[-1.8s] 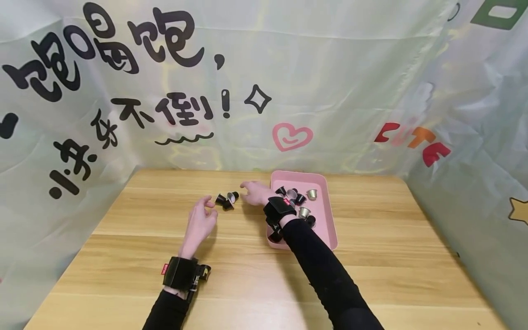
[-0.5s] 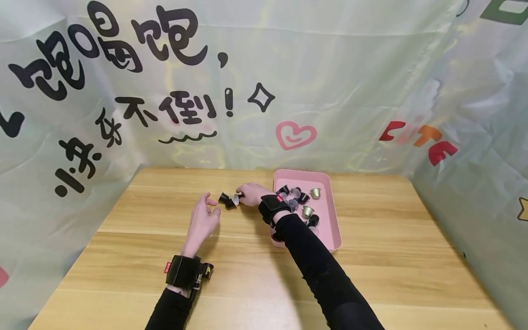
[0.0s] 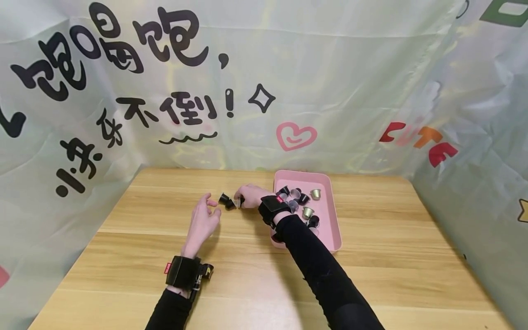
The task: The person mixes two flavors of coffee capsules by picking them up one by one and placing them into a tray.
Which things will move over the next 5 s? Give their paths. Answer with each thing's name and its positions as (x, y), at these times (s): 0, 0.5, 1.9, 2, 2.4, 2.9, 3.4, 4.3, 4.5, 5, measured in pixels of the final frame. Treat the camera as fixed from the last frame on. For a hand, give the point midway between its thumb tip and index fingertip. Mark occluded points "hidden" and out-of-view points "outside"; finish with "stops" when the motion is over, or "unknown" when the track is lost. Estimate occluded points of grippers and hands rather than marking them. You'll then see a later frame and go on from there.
black coffee capsule: (239, 201) (246, 201) (308, 181) (308, 181) (302, 186) stops
left hand: (218, 202) (218, 202) (221, 203) (221, 203) (221, 204) (226, 206) (234, 208) (237, 212) stops
right hand: (242, 204) (250, 208) (306, 183) (308, 183) (312, 182) (314, 189) (321, 205) (325, 202) stops

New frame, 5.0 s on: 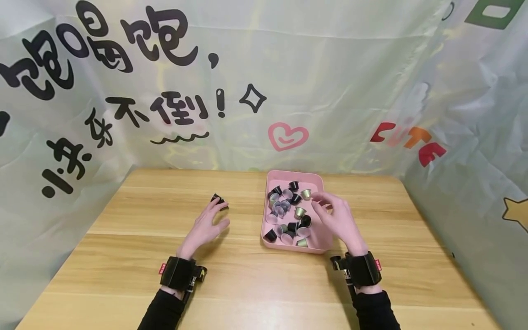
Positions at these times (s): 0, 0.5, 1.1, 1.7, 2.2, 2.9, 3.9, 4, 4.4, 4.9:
black coffee capsule: (224, 206) (224, 206) (225, 208) (227, 217) (252, 211) (287, 222) stops
left hand: (231, 213) (233, 213) (235, 211) (236, 218) (262, 212) (284, 211) (247, 206) (245, 206) (237, 207) (236, 208)

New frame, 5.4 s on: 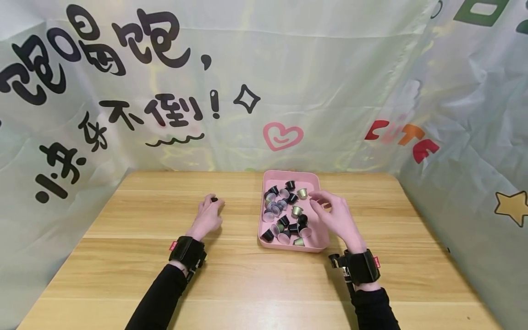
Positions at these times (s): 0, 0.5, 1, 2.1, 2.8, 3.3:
black coffee capsule: (214, 200) (218, 208) (217, 211) (232, 207) (252, 213) (266, 216)
left hand: (224, 211) (222, 212) (226, 211) (247, 213) (268, 220) (278, 222)

